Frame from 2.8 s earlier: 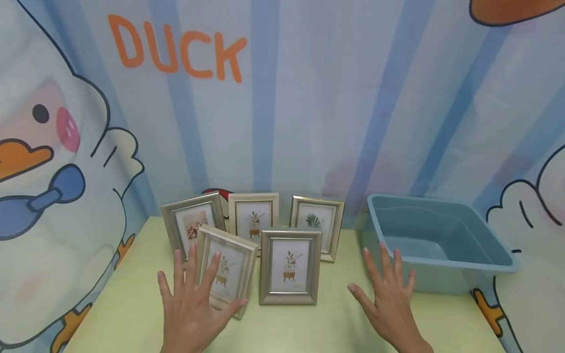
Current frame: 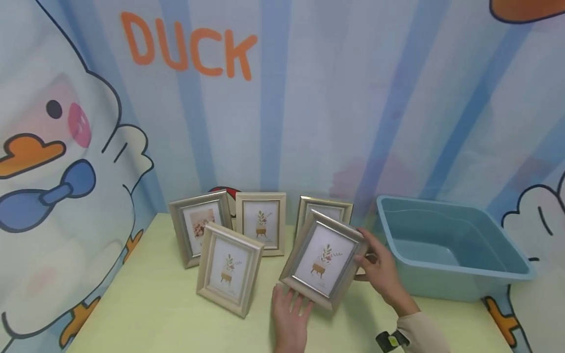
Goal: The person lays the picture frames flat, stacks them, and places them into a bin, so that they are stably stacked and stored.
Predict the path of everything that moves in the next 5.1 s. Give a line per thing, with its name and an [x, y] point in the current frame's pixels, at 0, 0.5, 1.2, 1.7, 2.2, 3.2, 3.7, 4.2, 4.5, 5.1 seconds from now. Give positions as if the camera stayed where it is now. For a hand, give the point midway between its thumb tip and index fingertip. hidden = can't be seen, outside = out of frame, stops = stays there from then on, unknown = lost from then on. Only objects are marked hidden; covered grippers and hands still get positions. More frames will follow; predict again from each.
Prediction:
silver picture frame with potted plant print: [323, 260] [335, 257] [332, 268] [328, 278] [326, 288] [329, 294] [335, 299] [339, 307] [341, 305] [350, 296]
left hand: [277, 276] [293, 272] [289, 272] [283, 273] [282, 275] [288, 275] [299, 266] [301, 275] [299, 276] [291, 284]
right hand: [351, 237] [368, 246] [366, 262] [362, 280] [355, 274] [355, 280] [360, 294] [364, 297] [370, 295] [384, 298]

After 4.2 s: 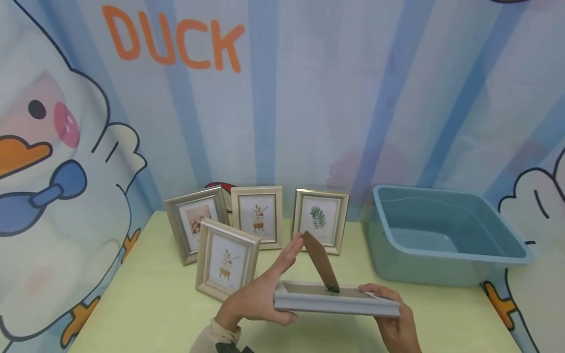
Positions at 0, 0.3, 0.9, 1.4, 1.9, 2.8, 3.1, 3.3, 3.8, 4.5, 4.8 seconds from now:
silver picture frame with potted plant print: [336, 299] [338, 297] [345, 288] [342, 289] [330, 288] [328, 291] [324, 291] [327, 291] [325, 302] [318, 309] [318, 311]
left hand: [298, 268] [295, 269] [288, 278] [289, 274] [285, 261] [282, 251] [279, 249] [280, 260] [281, 278] [278, 288] [281, 289]
right hand: [361, 287] [367, 285] [380, 289] [371, 276] [371, 274] [368, 279] [365, 280] [367, 281] [363, 291] [349, 302] [350, 304]

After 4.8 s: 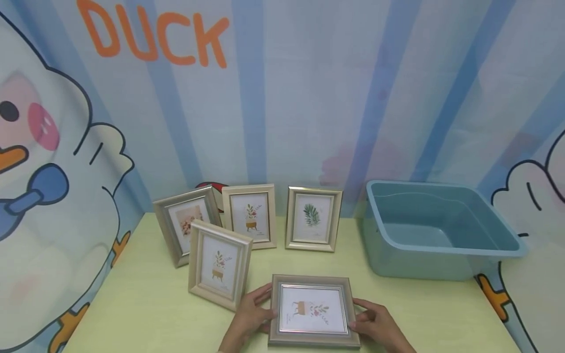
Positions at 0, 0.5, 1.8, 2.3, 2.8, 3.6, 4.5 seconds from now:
silver picture frame with potted plant print: [313, 310] [312, 312] [310, 312] [309, 311] [299, 324] stops
cream picture frame with potted plant print: [219, 266] [219, 266] [219, 266] [219, 266] [219, 266] [219, 266] [226, 256]
left hand: [275, 289] [275, 289] [272, 296] [271, 297] [225, 292] [198, 268] [190, 266]
right hand: [345, 302] [344, 303] [343, 302] [344, 299] [323, 253] [247, 241] [255, 236]

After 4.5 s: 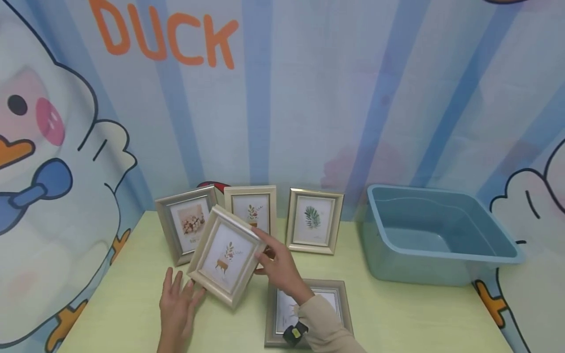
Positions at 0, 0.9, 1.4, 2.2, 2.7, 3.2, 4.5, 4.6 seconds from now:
cream picture frame with potted plant print: [227, 256] [253, 256] [260, 264] [275, 282] [281, 290] [284, 285] [287, 308] [287, 307]
left hand: [189, 265] [219, 269] [223, 269] [233, 274] [237, 278] [248, 274] [256, 288] [256, 288]
right hand: [256, 236] [292, 247] [301, 257] [307, 264] [310, 267] [314, 267] [320, 290] [321, 290]

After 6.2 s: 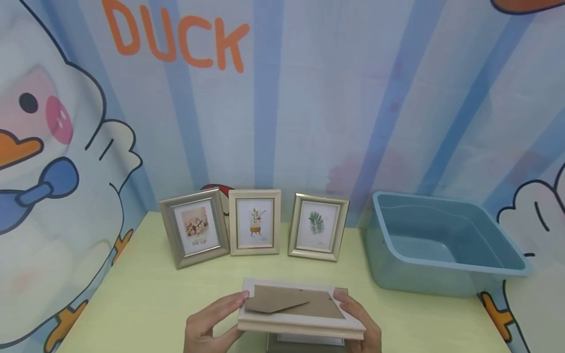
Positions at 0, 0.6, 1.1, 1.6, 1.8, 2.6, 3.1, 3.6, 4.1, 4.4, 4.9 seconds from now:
cream picture frame with potted plant print: [299, 307] [299, 306] [292, 298] [284, 306] [284, 306] [288, 308] [292, 311] [303, 316] [311, 312] stops
left hand: [249, 303] [251, 300] [249, 280] [241, 273] [241, 272] [243, 263] [247, 286] [260, 293] [269, 290] [271, 290] [273, 294]
right hand: [336, 299] [334, 297] [323, 288] [330, 287] [326, 285] [332, 296] [336, 302] [344, 307] stops

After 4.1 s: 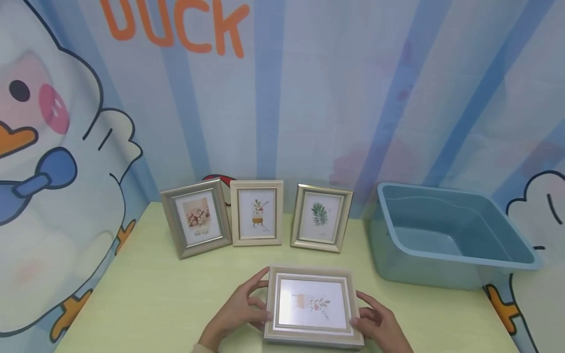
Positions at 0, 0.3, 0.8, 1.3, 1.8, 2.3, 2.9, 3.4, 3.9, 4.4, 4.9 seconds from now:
left hand: [271, 282] [273, 282] [275, 286] [276, 288] [274, 290] [272, 274] [290, 228] [298, 227] [299, 226] [301, 220] [279, 221]
right hand: [348, 295] [348, 293] [347, 295] [348, 298] [346, 299] [351, 271] [342, 207] [338, 195] [339, 199] [339, 198] [350, 199]

